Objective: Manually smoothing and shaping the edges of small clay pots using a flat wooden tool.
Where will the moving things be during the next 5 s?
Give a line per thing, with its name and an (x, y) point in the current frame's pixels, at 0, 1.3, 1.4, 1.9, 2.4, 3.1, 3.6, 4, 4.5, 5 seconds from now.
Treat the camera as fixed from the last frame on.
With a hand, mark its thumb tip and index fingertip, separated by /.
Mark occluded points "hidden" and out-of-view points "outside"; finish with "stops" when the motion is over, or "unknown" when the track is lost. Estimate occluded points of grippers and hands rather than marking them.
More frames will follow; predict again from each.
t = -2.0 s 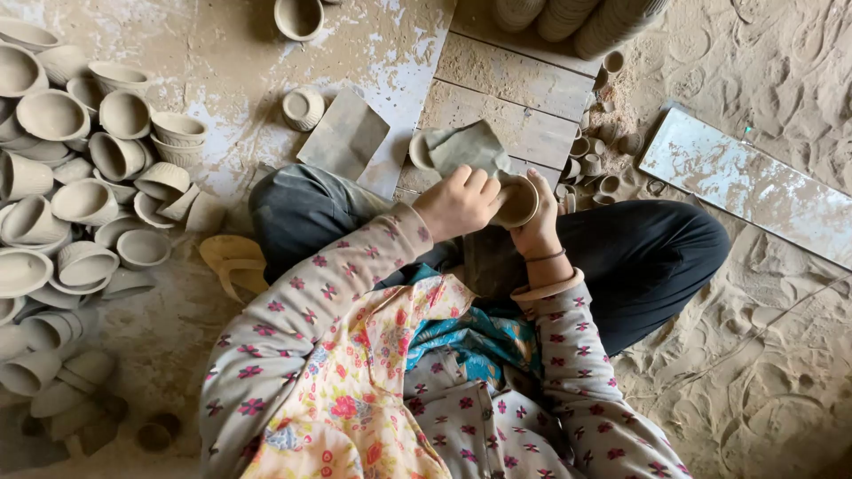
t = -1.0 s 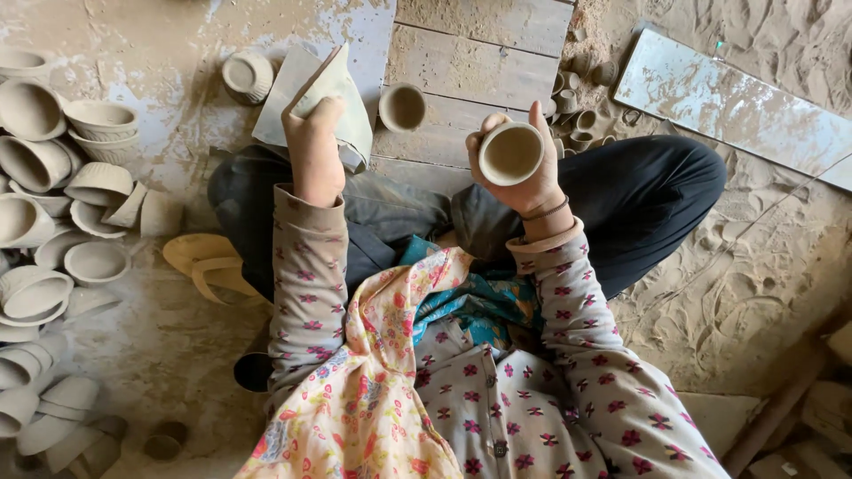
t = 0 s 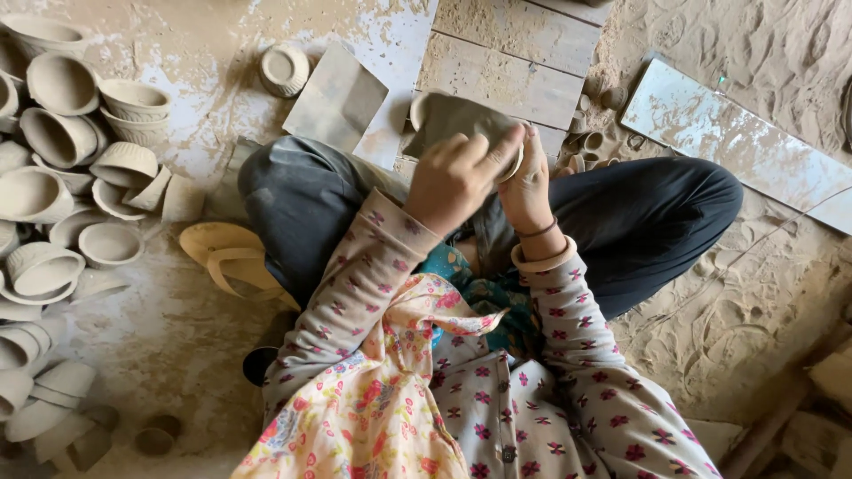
grey sandpaper sheet: (463, 128) (443, 114) (444, 111) (448, 117) (432, 122) (418, 125) (414, 124) (408, 117) (421, 117) (438, 116)
small patterned clay pot: (507, 157) (489, 131) (487, 130) (495, 146) (487, 137) (489, 134) (488, 132) (480, 142) (479, 148) (490, 132)
left hand: (486, 150)/(514, 114) (447, 133)/(471, 90) (449, 137)/(474, 91) (477, 152)/(505, 117) (467, 142)/(481, 102) (466, 138)/(470, 101) (466, 132)/(466, 101) (436, 130)/(446, 99) (441, 131)/(458, 100) (450, 136)/(472, 99)
right hand: (537, 132)/(506, 123) (529, 133)/(497, 118) (522, 135)/(499, 130) (511, 137)/(505, 143) (497, 146)/(497, 150) (483, 152)/(492, 154) (483, 151)/(491, 151) (512, 145)/(498, 140) (520, 134)/(477, 128) (488, 161)/(494, 121)

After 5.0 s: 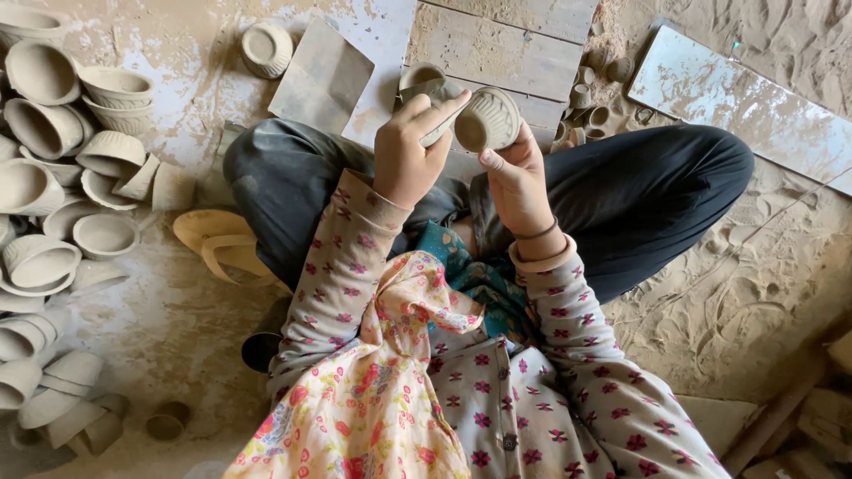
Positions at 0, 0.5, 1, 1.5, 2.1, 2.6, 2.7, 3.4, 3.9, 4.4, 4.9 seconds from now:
grey sandpaper sheet: (431, 104) (427, 102) (437, 124) (422, 92) (414, 101) (415, 97) (420, 99) (425, 92) (474, 103) (477, 109) (457, 91)
small patterned clay pot: (487, 120) (496, 115) (509, 103) (493, 106) (486, 107) (483, 107) (482, 109) (491, 107) (507, 104) (503, 114) (505, 102)
left hand: (445, 125)/(466, 85) (470, 127)/(484, 89) (479, 135)/(475, 136) (466, 106)/(470, 72) (456, 107)/(457, 78) (456, 111)/(459, 81) (459, 104)/(461, 76) (440, 94)/(438, 55) (474, 123)/(476, 78) (475, 124)/(485, 80) (472, 110)/(478, 56)
right hand: (485, 150)/(491, 108) (482, 147)/(497, 129) (491, 131)/(507, 115) (479, 137)/(493, 126) (477, 133)/(493, 121) (477, 136)/(490, 120) (471, 140)/(485, 123) (487, 136)/(497, 116) (507, 128)/(503, 93) (543, 104)/(509, 92) (502, 127)/(511, 95)

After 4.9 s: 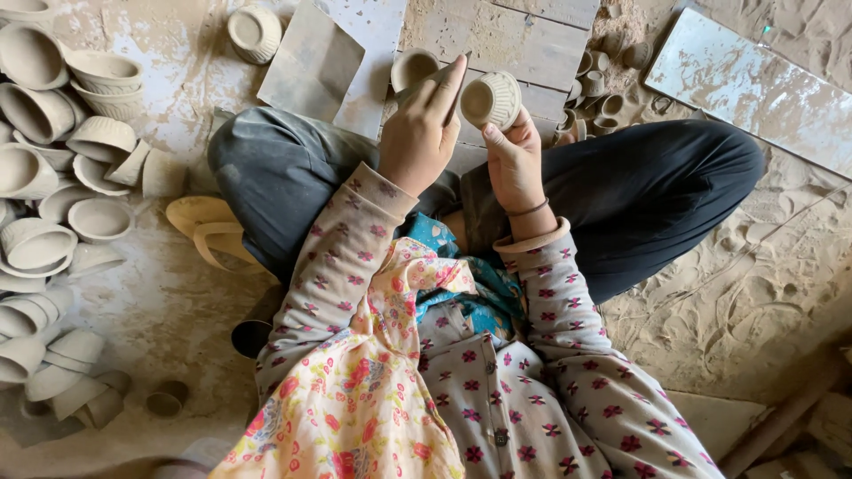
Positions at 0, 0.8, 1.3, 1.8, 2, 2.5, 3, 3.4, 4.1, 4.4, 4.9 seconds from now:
grey sandpaper sheet: (437, 90) (445, 93) (413, 72) (407, 71) (406, 65) (407, 62) (407, 71) (407, 77) (405, 88) (407, 93) (411, 103)
small patterned clay pot: (490, 101) (488, 109) (464, 96) outside outside outside outside outside outside stops
small patterned clay pot: (254, 33) (254, 33) (254, 33) (254, 33) (254, 33) (254, 33) (254, 33) (254, 33) (254, 33) (254, 33) (295, 6)
left hand: (453, 110)/(457, 55) (465, 122)/(489, 74) (419, 103)/(422, 35) (410, 80)/(411, 30) (410, 85)/(413, 32) (417, 81)/(422, 30) (416, 83)/(424, 39) (416, 86)/(423, 46) (439, 106)/(438, 109) (451, 93)/(451, 79) (462, 100)/(462, 103)
right hand: (486, 127)/(496, 94) (480, 132)/(483, 109) (490, 123)/(496, 90) outside outside outside outside outside unknown

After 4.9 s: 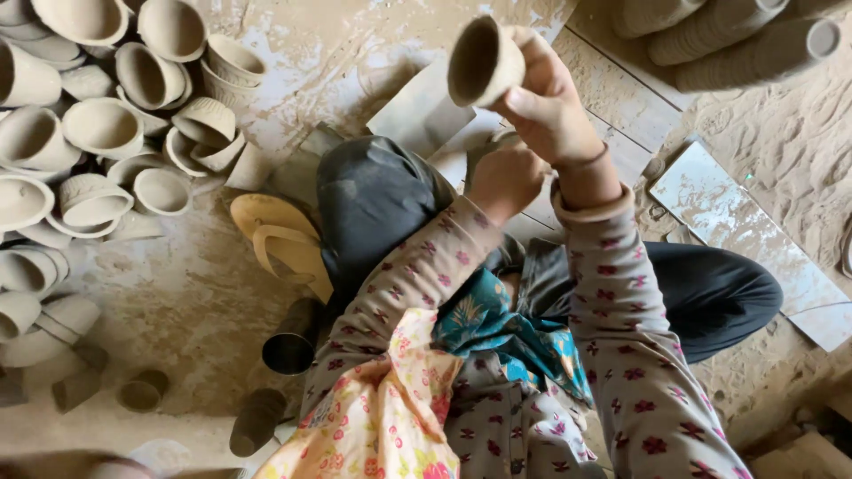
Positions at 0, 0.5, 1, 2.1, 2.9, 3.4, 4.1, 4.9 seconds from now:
grey sandpaper sheet: (490, 152) (527, 107) (511, 108) (487, 104) (520, 168) (528, 163) (540, 156) (567, 109)
small patterned clay pot: (485, 63) (634, 169) (693, 184) (686, 151) (513, 29) (522, 21) stops
small patterned clay pot: outside outside outside outside outside outside (516, 47) (519, 2)
left hand: (539, 166)/(536, 167) (522, 122)/(526, 86) (517, 101)/(523, 76) (490, 95)/(496, 79) (568, 176)/(570, 161) (572, 174)/(572, 160) (580, 160)/(574, 160) (569, 122)/(566, 119)
right hand: (508, 94)/(498, 34) (647, 188)/(620, 143) (625, 194)/(683, 140) (656, 155)/(621, 143) (495, 46)/(511, 34) (474, 8)/(475, 0) (568, 35)/(557, 53) (595, 81)/(592, 38)

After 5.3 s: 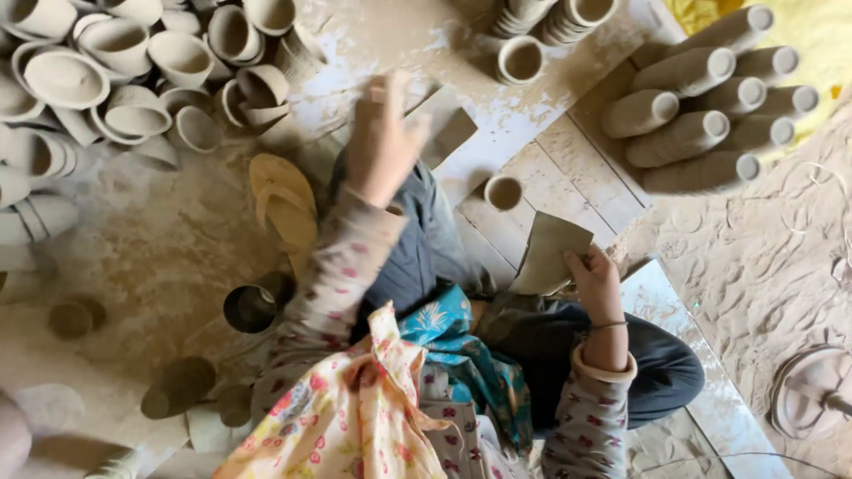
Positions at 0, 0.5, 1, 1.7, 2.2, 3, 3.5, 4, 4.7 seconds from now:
grey sandpaper sheet: (551, 255) (563, 263) (570, 265) (605, 253) (604, 252) (591, 263) stops
nested pair of clay pots: (257, 93) (250, 73) (260, 87) hidden hidden (542, 208) stops
small patterned clay pot: (281, 133) hidden hidden (572, 162) (567, 185) (593, 175) stops
small patterned clay pot: hidden hidden hidden hidden hidden hidden (274, 54) (359, 101) (334, 96)
small patterned clay pot: hidden hidden hidden hidden hidden hidden hidden (330, 70) (316, 53)
left hand: (428, 123)/(404, 74) (282, 90)/(270, 39) (301, 114)/(264, 57) (557, 192)/(591, 147) (539, 219)/(579, 183) unknown
right hand: (569, 251)/(568, 248) (584, 258)/(593, 264) (592, 261)/(601, 263) (632, 254)/(629, 261) (630, 251)/(625, 251) (611, 254)/(611, 259) (613, 253)/(614, 261) (610, 248)/(612, 254) (608, 250)/(609, 255)

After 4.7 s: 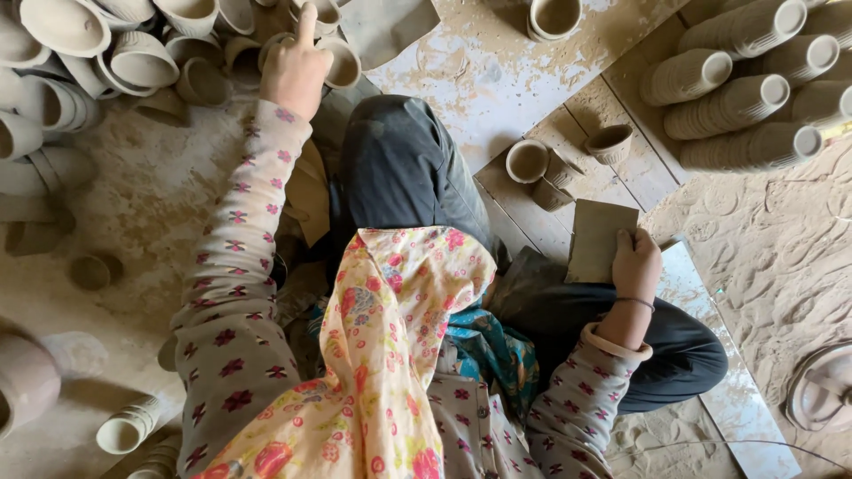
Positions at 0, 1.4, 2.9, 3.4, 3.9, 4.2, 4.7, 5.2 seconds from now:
grey sandpaper sheet: (600, 242) (586, 241) (480, 79) (508, 74) (571, 109) (616, 225) (616, 244) (607, 247)
small patterned clay pot: (337, 63) (543, 125) (564, 138) (633, 220) (593, 229) (586, 242) (581, 255) (569, 244)
small patterned clay pot: (317, 15) (540, 75) (568, 96) stops
small patterned clay pot: (277, 56) (501, 100) (535, 128) stops
left hand: (312, 65)/(311, 71) (524, 119)/(525, 111) (465, 88)/(464, 96) (499, 90)/(506, 94) (536, 138)/(581, 123) (571, 243)/(626, 241) (570, 280)/(623, 262) (610, 283)/(618, 221)
right hand: (622, 230)/(623, 235) (612, 231)/(613, 239) (561, 151)/(568, 145) (676, 220)/(636, 197) (639, 230)/(605, 205) (633, 227)/(598, 194) (621, 227)/(592, 191) (589, 222)/(560, 192)

